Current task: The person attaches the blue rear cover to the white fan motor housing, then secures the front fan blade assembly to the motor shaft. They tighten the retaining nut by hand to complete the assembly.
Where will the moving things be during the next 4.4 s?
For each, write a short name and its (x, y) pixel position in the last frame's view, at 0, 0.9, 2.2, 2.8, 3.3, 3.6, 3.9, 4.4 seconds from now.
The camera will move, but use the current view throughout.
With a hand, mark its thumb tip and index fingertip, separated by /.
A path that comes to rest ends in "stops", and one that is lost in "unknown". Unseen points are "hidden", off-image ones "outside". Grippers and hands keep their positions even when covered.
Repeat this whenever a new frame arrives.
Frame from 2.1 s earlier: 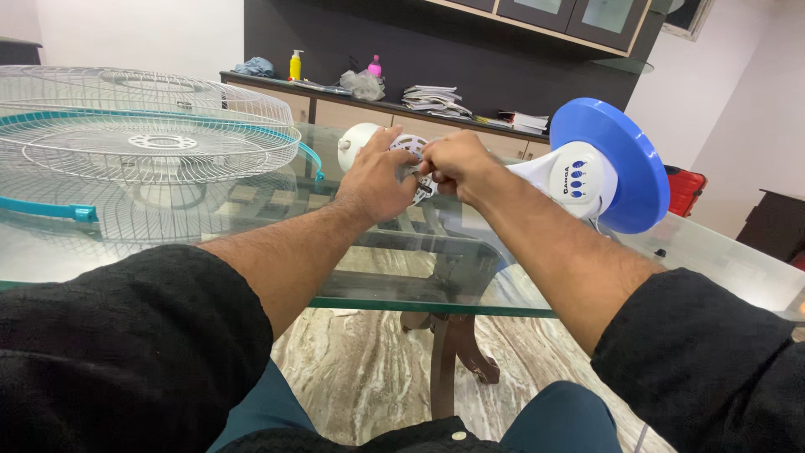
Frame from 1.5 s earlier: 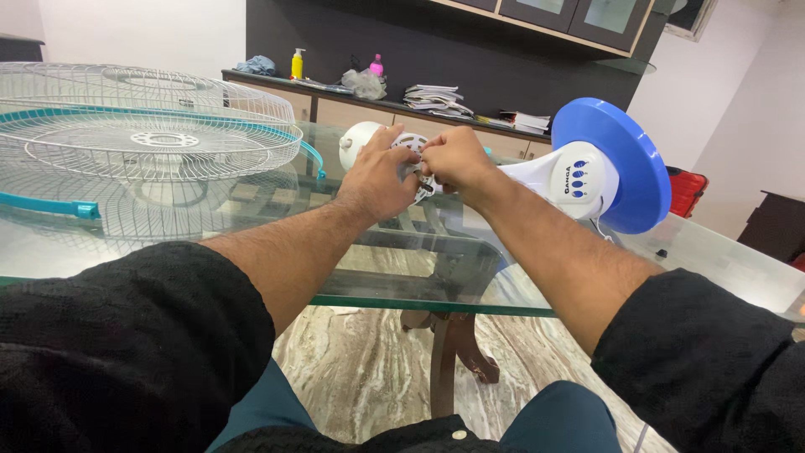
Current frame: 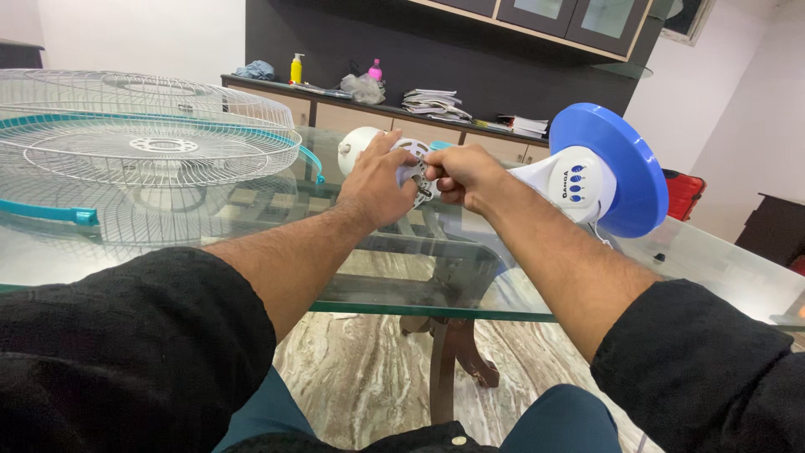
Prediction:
white fan body with motor and stand: (516, 180) (509, 183) (501, 184) stops

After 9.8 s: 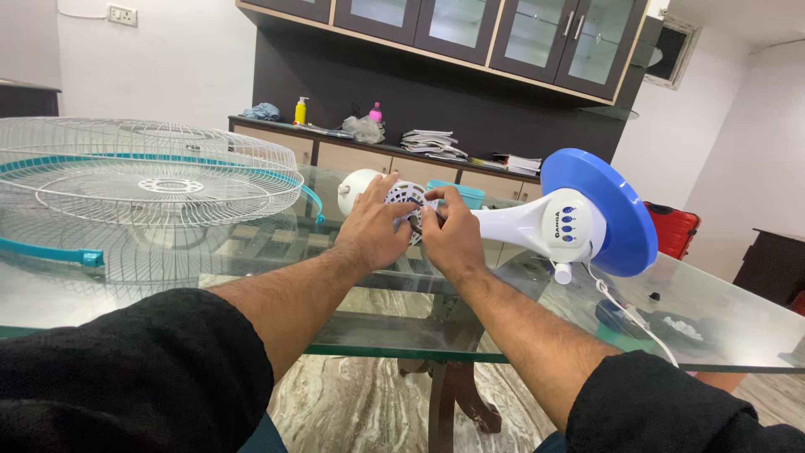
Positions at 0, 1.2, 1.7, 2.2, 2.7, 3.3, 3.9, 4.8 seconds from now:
white fan body with motor and stand: (493, 224) (496, 225) (495, 227) (497, 224) (494, 225) (494, 226) (494, 226) (510, 224)
left hand: (404, 225)/(414, 206) (406, 226)/(416, 209) (406, 225)/(415, 207) (405, 225)/(415, 206) (406, 224)/(413, 202) (406, 224)/(413, 203) (404, 225)/(413, 203) (391, 214)/(381, 173)
right hand: (426, 209)/(427, 200) (434, 212)/(427, 203) (432, 210)/(429, 205) (435, 209)/(427, 202) (433, 205)/(424, 200) (433, 212)/(425, 203) (431, 206)/(424, 200) (456, 208)/(450, 210)

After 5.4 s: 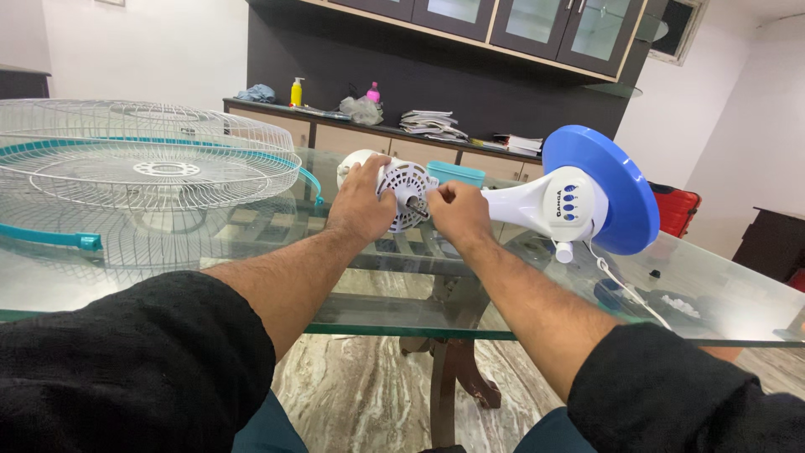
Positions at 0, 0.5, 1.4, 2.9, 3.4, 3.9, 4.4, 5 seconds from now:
white fan body with motor and stand: (497, 205) (495, 205) (465, 204) (479, 192) (476, 187) (468, 196) (464, 205) (466, 205)
round blue fan base: (613, 190) (613, 190) (608, 192) (612, 197) (629, 201) (663, 255) stops
left hand: (388, 197)/(385, 163) (390, 197)/(387, 163) (353, 185)/(349, 160) (422, 203)/(423, 188) (424, 207)/(418, 186) (419, 210)/(420, 192) stops
right hand: (431, 195)/(434, 200) (406, 191)/(413, 196) (483, 183)/(481, 191) (467, 190)/(456, 192) (466, 188)/(459, 197) (489, 172)/(484, 181) (491, 216)/(495, 223) (580, 181)/(608, 181)

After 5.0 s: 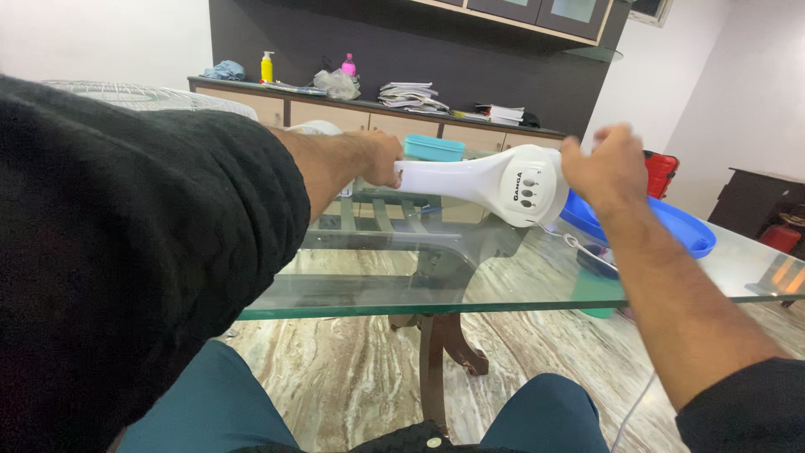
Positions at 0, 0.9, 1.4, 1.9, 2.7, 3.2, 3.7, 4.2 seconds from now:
white fan body with motor and stand: (447, 179) (426, 178) (482, 200) (385, 160) (406, 167) (414, 169) (411, 178) (404, 175)
left hand: (393, 188)/(396, 170) (423, 167)/(425, 143) (522, 199)/(531, 171) (498, 201)/(509, 171) (502, 213)/(536, 169) (466, 173)/(471, 147) (383, 166)/(392, 159) (357, 196)/(353, 171)
right hand: (562, 148)/(591, 146) (530, 218)/(536, 206) (515, 218)/(523, 204) (515, 209)/(524, 207) (484, 188)/(481, 183) (521, 169)/(527, 174) (429, 102)/(422, 110) (409, 187)/(412, 196)

